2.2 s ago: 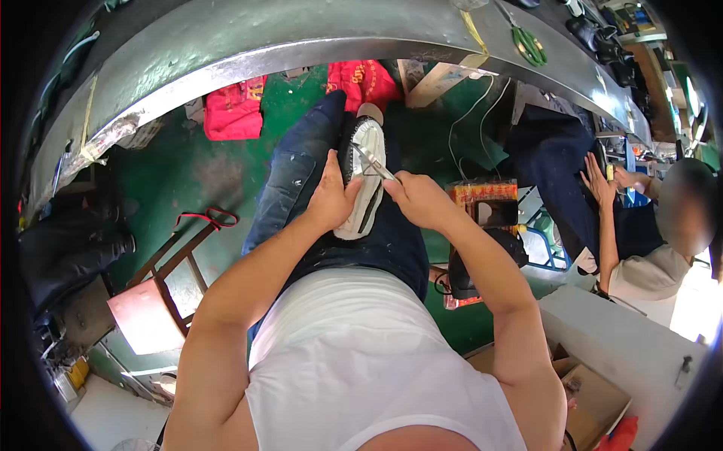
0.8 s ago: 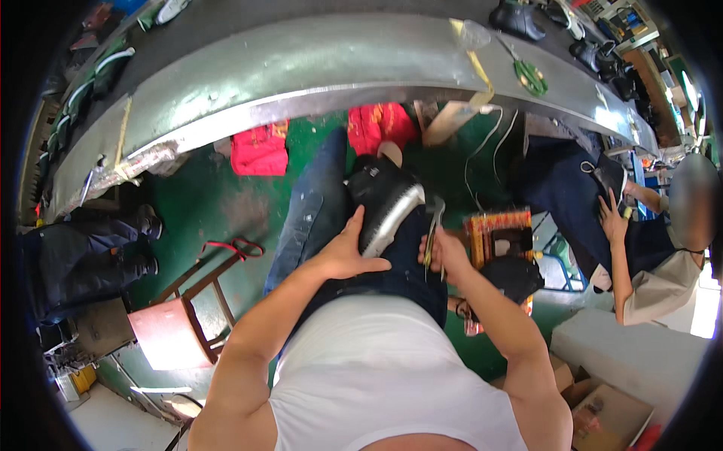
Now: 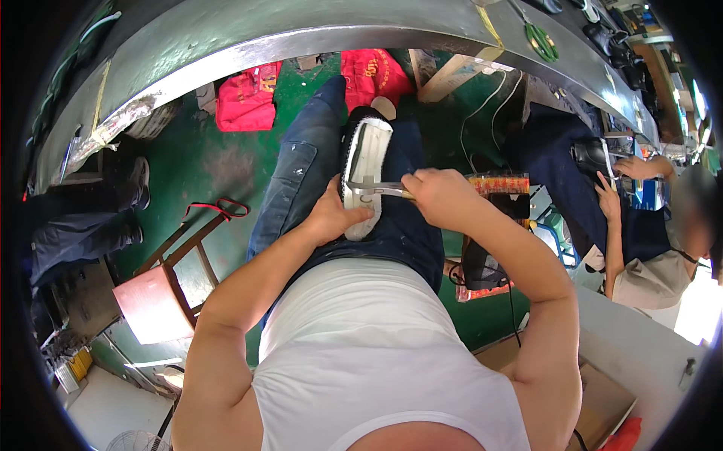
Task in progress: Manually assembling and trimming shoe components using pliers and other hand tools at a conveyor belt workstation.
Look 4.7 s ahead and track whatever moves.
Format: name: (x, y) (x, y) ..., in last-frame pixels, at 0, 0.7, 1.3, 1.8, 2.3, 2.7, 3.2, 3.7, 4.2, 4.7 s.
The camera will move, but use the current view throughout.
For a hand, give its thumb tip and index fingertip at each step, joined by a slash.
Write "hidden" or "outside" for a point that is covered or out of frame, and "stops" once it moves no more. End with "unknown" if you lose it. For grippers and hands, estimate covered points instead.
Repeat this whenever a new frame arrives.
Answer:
metal lasting pliers with yellowish handles: (386, 188) (402, 183) (378, 189) (390, 170) (380, 143) (383, 152) (423, 148) (415, 149) (377, 98) (415, 9)
black boot with white insole: (365, 173) (376, 161) (363, 167) (367, 170) (368, 170) (365, 174) (366, 170) (359, 152) (300, 193) outside
left hand: (371, 212)/(349, 179) (379, 214)/(338, 161) (332, 155)/(337, 156) (354, 175)/(346, 146) (360, 179)/(360, 147) (352, 188)/(334, 159) (369, 163)/(353, 158) (354, 212)/(330, 136) (277, 195)/(284, 175) outside
right hand: (419, 202)/(412, 188) (419, 210)/(431, 202) (388, 207)/(394, 199) (400, 188)/(407, 177) (384, 156)/(401, 156) (391, 169)/(407, 177) (422, 144)/(406, 157) (390, 181)/(386, 166) (379, 123)/(398, 102) (419, 16)/(429, 6)

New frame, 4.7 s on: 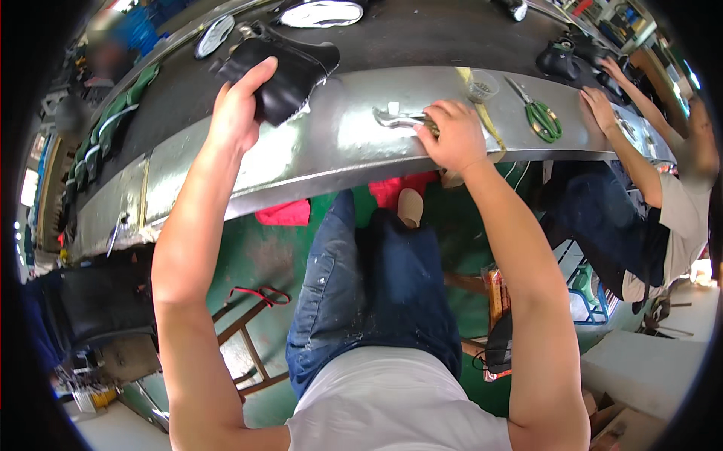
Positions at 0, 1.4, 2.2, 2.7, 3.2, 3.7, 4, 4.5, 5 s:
metal lasting pliers with yellowish handles: (416, 122) (426, 128) (426, 128) (411, 132) (403, 139) (396, 139) (406, 143) (405, 133) (424, 141)
black boot with white insole: (282, 74) (354, 36) stops
black boot with white insole marked S: hidden (310, 1) (310, 1) (310, 1) outside (262, 26) (208, 97) (192, 161) (185, 162)
left hand: (269, 60)/(276, 60) (293, 327)/(285, 333) (260, 258)/(255, 241) (300, 14)/(284, 26) outside/(295, 7) (254, 38)/(235, 31) (190, 110)/(186, 103) (205, 201)/(159, 191) (197, 181)/(167, 165)
right hand: (421, 127)/(429, 112) (435, 296)/(449, 297) (439, 228)/(447, 208) (421, 150)/(422, 127) (425, 164)/(425, 147) (418, 163)/(423, 137) (423, 159)/(429, 127) (418, 153)/(430, 120) (451, 169)/(446, 138)

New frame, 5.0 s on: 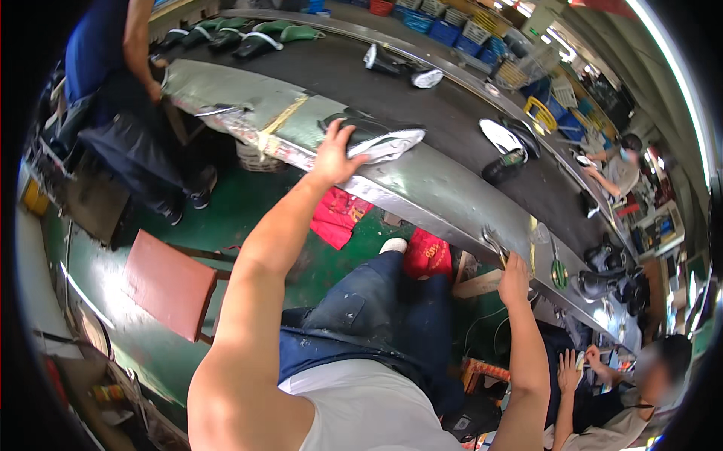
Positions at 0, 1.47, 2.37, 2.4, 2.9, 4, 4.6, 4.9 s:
metal lasting pliers with yellowish handles: (497, 248) (449, 325) (433, 326) (433, 326) (452, 306) (431, 348) (445, 344) (456, 348)
black boot with white insole marked S: (373, 140) (419, 323) (412, 323) (412, 323) (411, 324) (421, 320) (425, 318) (409, 316)
left hand: (366, 158)/(353, 126) (435, 292)/(431, 280) (422, 298)/(429, 284) (423, 300)/(430, 285) (427, 298)/(426, 285) (406, 350)/(390, 310) (410, 334)/(406, 292) (390, 330)/(403, 294)
right hand: (502, 272)/(511, 253) (447, 339)/(436, 339) (433, 341)/(432, 341) (434, 342)/(433, 343) (450, 323)/(442, 331) (442, 367)/(448, 347) (454, 368)/(455, 351) (457, 372)/(452, 366)

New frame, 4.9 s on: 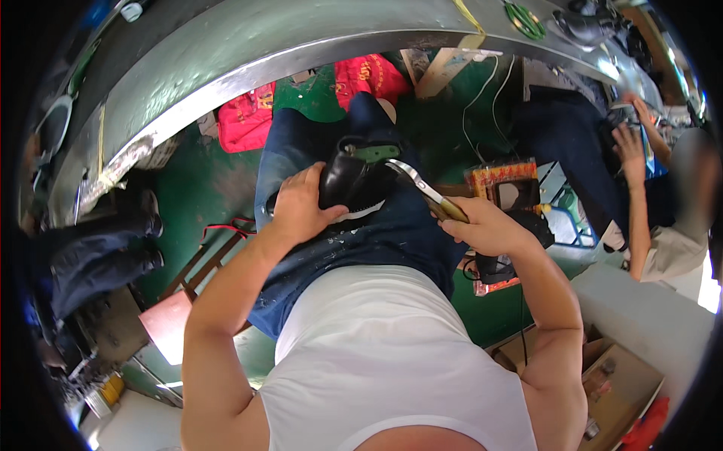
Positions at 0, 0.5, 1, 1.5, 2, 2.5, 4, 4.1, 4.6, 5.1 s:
metal lasting pliers with yellowish handles: (427, 191) (403, 223) (391, 211) (511, 147) (397, 216) (533, 161) (398, 211) (415, 204) (403, 207) (417, 203)
black boot with white insole marked S: (348, 180) (346, 202) (341, 203) (336, 195) (343, 202) (342, 195) (345, 199) (345, 197) stops
left hand: (338, 211)/(320, 163) (335, 222)/(321, 183) (335, 223)/(324, 183) (326, 218)/(311, 176) (333, 224)/(322, 182) (335, 215)/(333, 170) (333, 221)/(333, 177) (335, 222)/(333, 177) (337, 220)/(332, 174) (340, 216)/(334, 170)
right hand: (446, 226)/(437, 216) (437, 246)/(432, 239) (433, 222)/(451, 222) (544, 185)/(534, 171) (443, 228)/(436, 217) (574, 196)/(568, 186) (445, 212)/(435, 192) (461, 201)/(460, 193) (442, 215)/(429, 187) (446, 230)/(441, 224)

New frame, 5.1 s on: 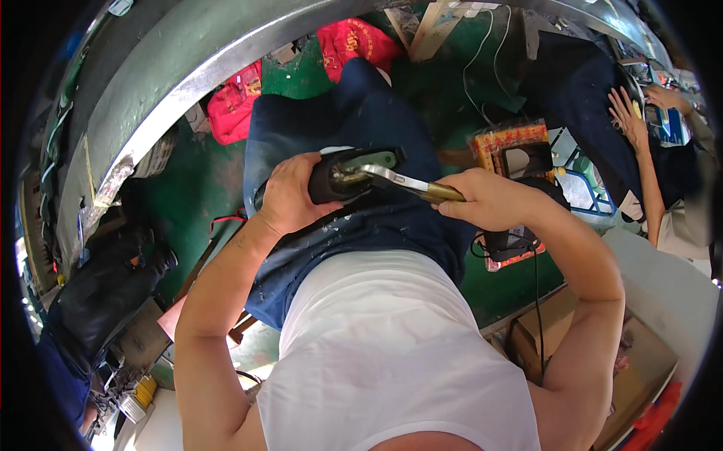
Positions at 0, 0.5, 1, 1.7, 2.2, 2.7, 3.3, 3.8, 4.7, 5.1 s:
metal lasting pliers with yellowish handles: (411, 184) (411, 175) (382, 174) (376, 179) (385, 169) (397, 159) (369, 137) (374, 160) (437, 156) (421, 170)
black boot with white insole marked S: (333, 178) (352, 165) (365, 160) (360, 158) (357, 153) (361, 156) (360, 155) (361, 163) (320, 138) (363, 168)
left hand: (333, 204)/(320, 157) (321, 153)/(342, 163) (380, 200)/(325, 165) (313, 162)/(336, 161) (326, 164)/(321, 153) (354, 178)/(348, 146) (364, 182)/(355, 144) (349, 191)/(321, 167) (304, 157)/(276, 98) (356, 178)/(346, 140)
right hand: (445, 213)/(440, 205) (432, 210)/(430, 200) (433, 190)/(416, 160) (398, 196)/(405, 185) (412, 185)/(406, 159) (414, 171)/(416, 159) (379, 149)/(400, 148) (389, 179)/(404, 185) (438, 170)/(429, 178) (428, 204)/(428, 196)

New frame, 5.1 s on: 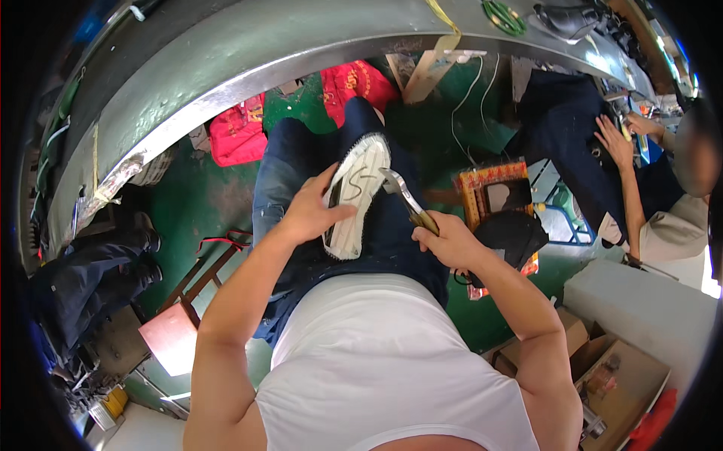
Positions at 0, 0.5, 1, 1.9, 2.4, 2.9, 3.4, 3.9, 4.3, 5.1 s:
metal lasting pliers with yellowish handles: (409, 201) (380, 169) (386, 203) (368, 199) (382, 199) (374, 184) (397, 162) (364, 158) (372, 173) (370, 202)
left hand: (350, 204)/(343, 170) (338, 196)/(338, 189) (342, 202)/(341, 189) (327, 191)/(340, 181) (352, 190)/(328, 163) (348, 195)/(332, 158) (348, 197)/(349, 166) (352, 197)/(336, 158) (356, 193)/(322, 171) (353, 226)/(319, 180)
right hand: (415, 231)/(415, 225) (392, 195)/(394, 177) (395, 230)/(390, 233) (393, 218)/(404, 208) (395, 224)/(395, 212) (376, 207)/(381, 210) (402, 168)/(397, 184) (374, 167)/(393, 177) (381, 194)/(395, 195) (381, 225)/(392, 221)

